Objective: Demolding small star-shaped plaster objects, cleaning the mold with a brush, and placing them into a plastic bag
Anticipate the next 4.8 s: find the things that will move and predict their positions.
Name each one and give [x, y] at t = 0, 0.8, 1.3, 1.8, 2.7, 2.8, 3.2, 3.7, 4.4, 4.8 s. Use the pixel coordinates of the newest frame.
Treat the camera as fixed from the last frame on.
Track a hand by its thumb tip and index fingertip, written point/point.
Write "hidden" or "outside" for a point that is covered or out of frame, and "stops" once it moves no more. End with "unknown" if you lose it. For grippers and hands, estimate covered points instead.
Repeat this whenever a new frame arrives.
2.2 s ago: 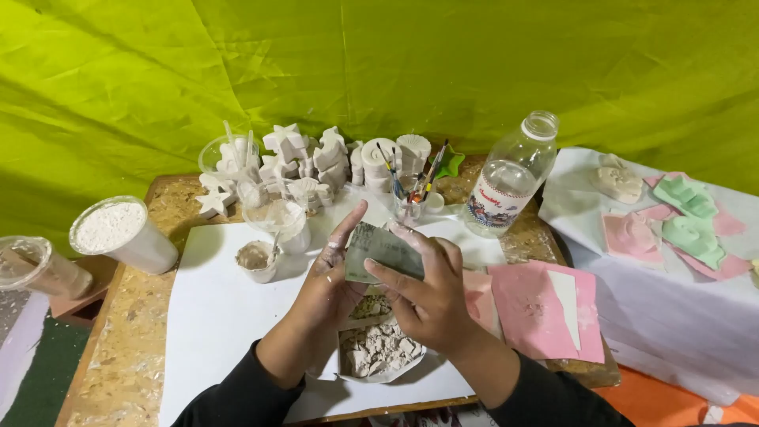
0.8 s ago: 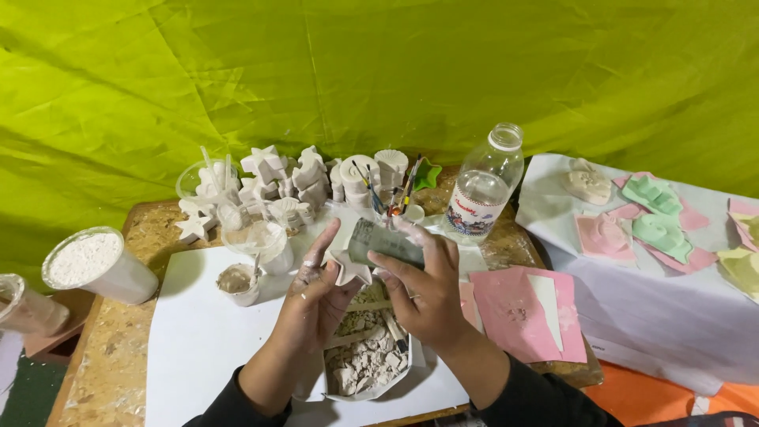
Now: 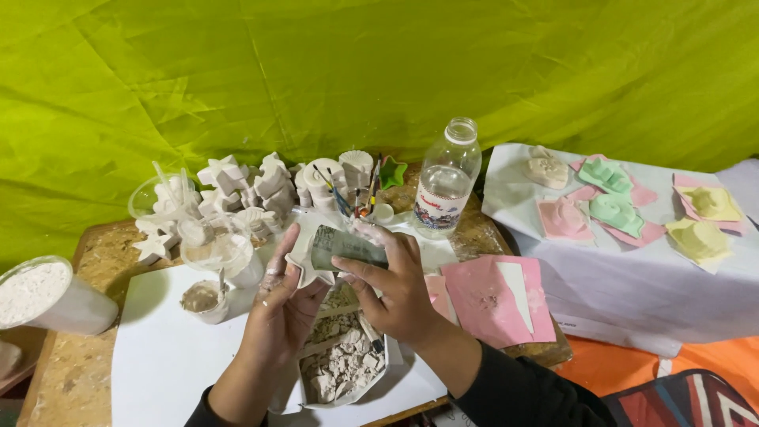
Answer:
gray-green sanding pad: [349, 250] [331, 279] [341, 260] [331, 272] [337, 267] [337, 267] [344, 253] [341, 257] [337, 264] [335, 268]
white plaster star: [310, 256] [311, 250] hidden hidden hidden hidden [325, 274] [321, 279] hidden hidden
left hand: [295, 268]/[296, 228] [309, 281]/[301, 231] [308, 272]/[307, 229] [313, 283]/[309, 230] [313, 276]/[309, 231] [313, 277]/[309, 231] [309, 272]/[314, 234] [306, 273]/[311, 232] [319, 284]/[315, 234] [319, 282]/[318, 233]
right hand: [351, 273]/[337, 257] [349, 296]/[319, 289] [350, 283]/[326, 271] [346, 296]/[318, 283] [345, 291]/[322, 276] [346, 291]/[321, 277] [351, 276]/[330, 261] [349, 280]/[325, 267] [346, 286]/[324, 274] [352, 289]/[321, 280]

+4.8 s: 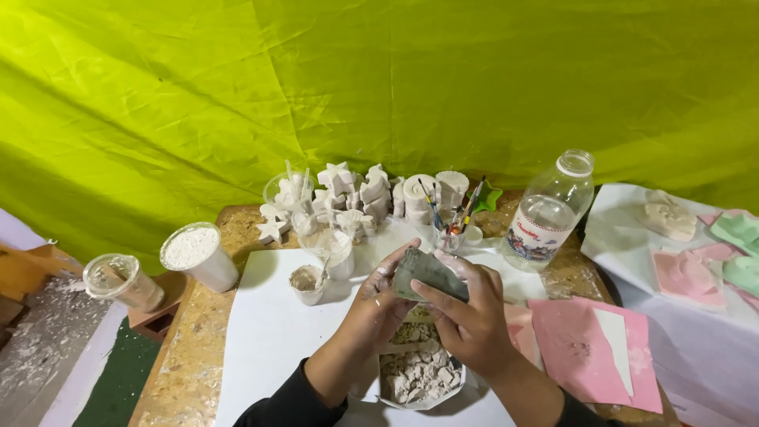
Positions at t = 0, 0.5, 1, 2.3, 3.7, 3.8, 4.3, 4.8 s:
gray-green sanding pad: [429, 276] [442, 266] [440, 265] [441, 262] [431, 279] [448, 254] [432, 275] [425, 280]
left hand: [412, 286]/[415, 242] [409, 279]/[418, 243] [406, 278]/[414, 249] [408, 276]/[419, 256] [413, 283]/[422, 257] [410, 277]/[425, 259] [409, 277]/[420, 254] [407, 279]/[417, 252]
right hand: [441, 300]/[416, 283] [441, 289]/[430, 271] [443, 293]/[431, 272] [436, 285]/[425, 269] [434, 294]/[417, 286] [448, 275]/[434, 261] [439, 293]/[418, 284] [428, 298]/[411, 288]

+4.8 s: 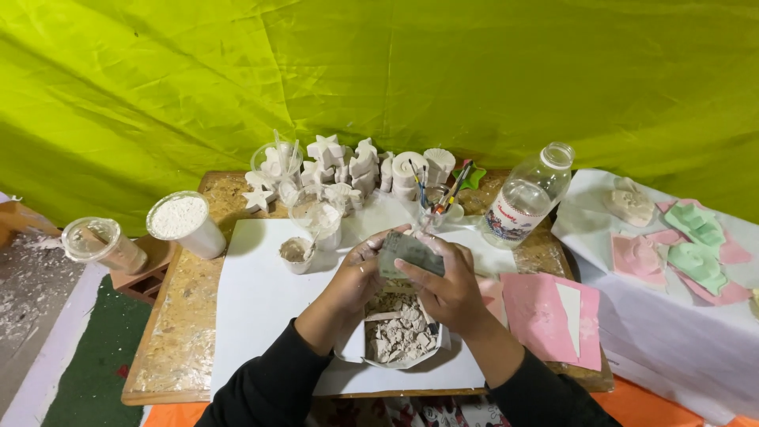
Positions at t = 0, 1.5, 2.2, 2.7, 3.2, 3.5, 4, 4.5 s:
gray-green sanding pad: [410, 257] [410, 253] [407, 256] [416, 249] [419, 243] [408, 257] [417, 246] [433, 233]
white plaster star: hidden [387, 234] [387, 230] [387, 235] [387, 241] [392, 244] [401, 251] [409, 257]
left hand: [393, 254]/[403, 227] [380, 239]/[394, 220] [380, 236]/[394, 216] [379, 239]/[393, 219] [383, 239]/[395, 220] [388, 245]/[398, 219] [393, 248]/[404, 227] [394, 252]/[405, 234]
right hand: [411, 274]/[397, 265] [408, 272]/[395, 262] [410, 274]/[392, 265] [417, 265]/[402, 256] [421, 261]/[406, 252] [409, 274]/[394, 264] [416, 262]/[404, 252] [429, 253]/[418, 241]

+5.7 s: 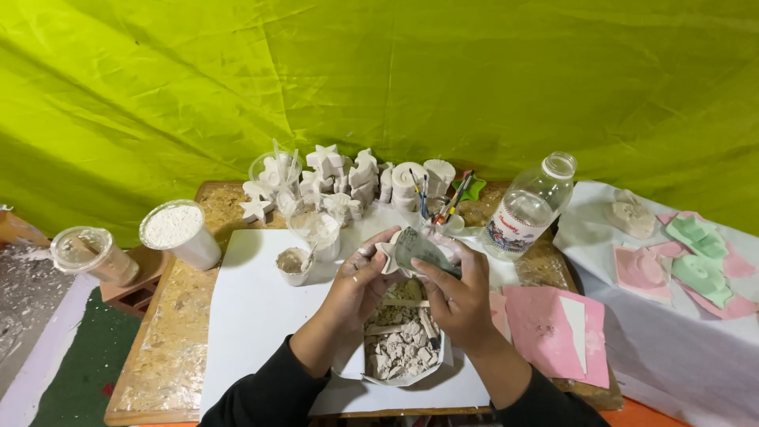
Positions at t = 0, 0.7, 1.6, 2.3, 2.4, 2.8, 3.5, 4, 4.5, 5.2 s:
gray-green sanding pad: [426, 253] [422, 253] [414, 259] [431, 247] [430, 246] [421, 260] [414, 264] [416, 265] [426, 257] [416, 265]
white plaster star: [391, 255] [392, 260] hidden [408, 270] [407, 271] hidden hidden hidden [404, 277] [406, 275]
left hand: [382, 253]/[394, 233] [386, 253]/[400, 232] [394, 259]/[402, 237] [395, 263]/[406, 244] [395, 262]/[406, 244] [394, 268]/[403, 242] [395, 266]/[402, 236] [395, 256]/[404, 230] [396, 266]/[406, 241] [392, 262]/[400, 235]
right hand: [430, 271]/[414, 263] [421, 272]/[409, 261] [412, 278]/[401, 266] [430, 262]/[419, 252] [425, 263]/[416, 250] [431, 276]/[412, 263] [427, 284]/[404, 269] [421, 280]/[401, 272] [433, 273]/[416, 259] [427, 283]/[405, 269]

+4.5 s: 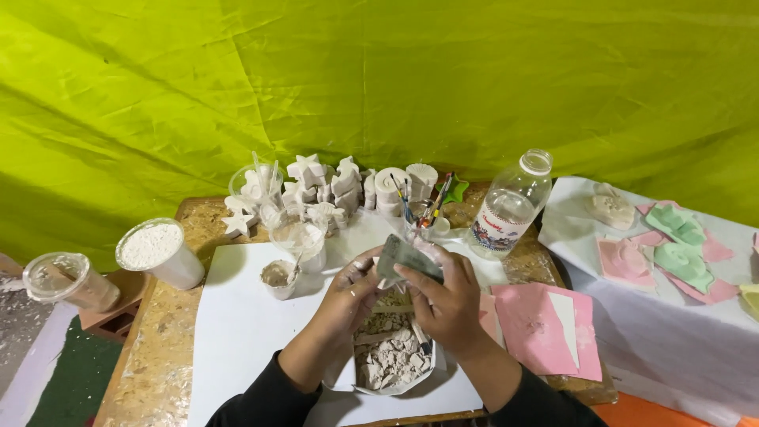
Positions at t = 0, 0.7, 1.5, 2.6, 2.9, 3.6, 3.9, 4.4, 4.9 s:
gray-green sanding pad: [409, 261] [400, 270] [414, 257] [399, 273] [400, 273] [410, 259] [421, 250] [419, 253] [396, 279]
white plaster star: [390, 282] [392, 280] [394, 278] [380, 247] [379, 248] [384, 267] [395, 272] [393, 275] [384, 249]
left hand: [381, 272]/[390, 247] [377, 268]/[384, 240] [383, 273]/[395, 251] [369, 262]/[380, 236] [369, 260]/[380, 235] [371, 261]/[385, 243] [377, 265]/[390, 246] [378, 265]/[393, 245] [375, 267]/[384, 238]
right hand: [418, 276]/[399, 264] [413, 288]/[388, 275] [421, 274]/[404, 261] [413, 293]/[390, 280] [415, 293]/[391, 280] [410, 277]/[396, 269] [419, 268]/[408, 259] [415, 274]/[405, 262] [407, 296]/[386, 285]

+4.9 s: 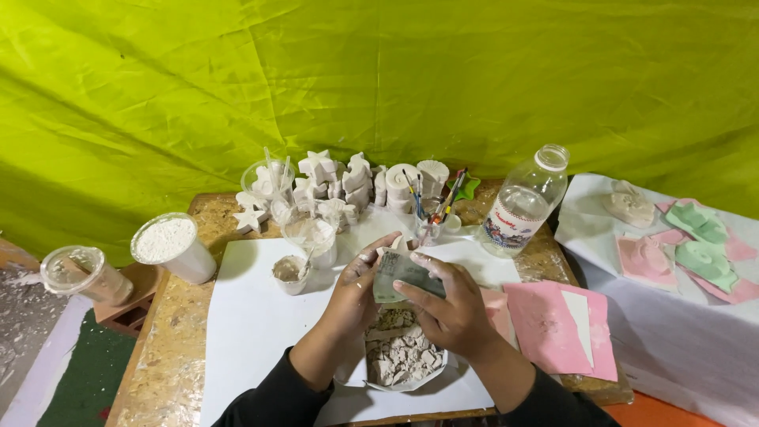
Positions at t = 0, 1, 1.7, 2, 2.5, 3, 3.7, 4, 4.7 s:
gray-green sanding pad: [408, 276] [449, 243] [503, 292] stops
white plaster star: [396, 247] [389, 251] [396, 262] [401, 262] [391, 256] [404, 275] [399, 273] [396, 272] [389, 264]
left hand: [386, 265]/[395, 235] [371, 254]/[383, 229] [376, 258]/[393, 240] [380, 259]/[396, 239] [374, 256]/[387, 234] [383, 267]/[399, 249] [383, 261]/[402, 244] [382, 269]/[401, 247] [373, 263]/[390, 239]
right hand: [419, 294]/[399, 282] [452, 264]/[441, 257] [437, 269]/[440, 243] [398, 326]/[387, 275] [415, 317]/[402, 289] [424, 295]/[416, 251] [422, 317]/[405, 270] [420, 322]/[406, 274] [413, 348]/[391, 310]

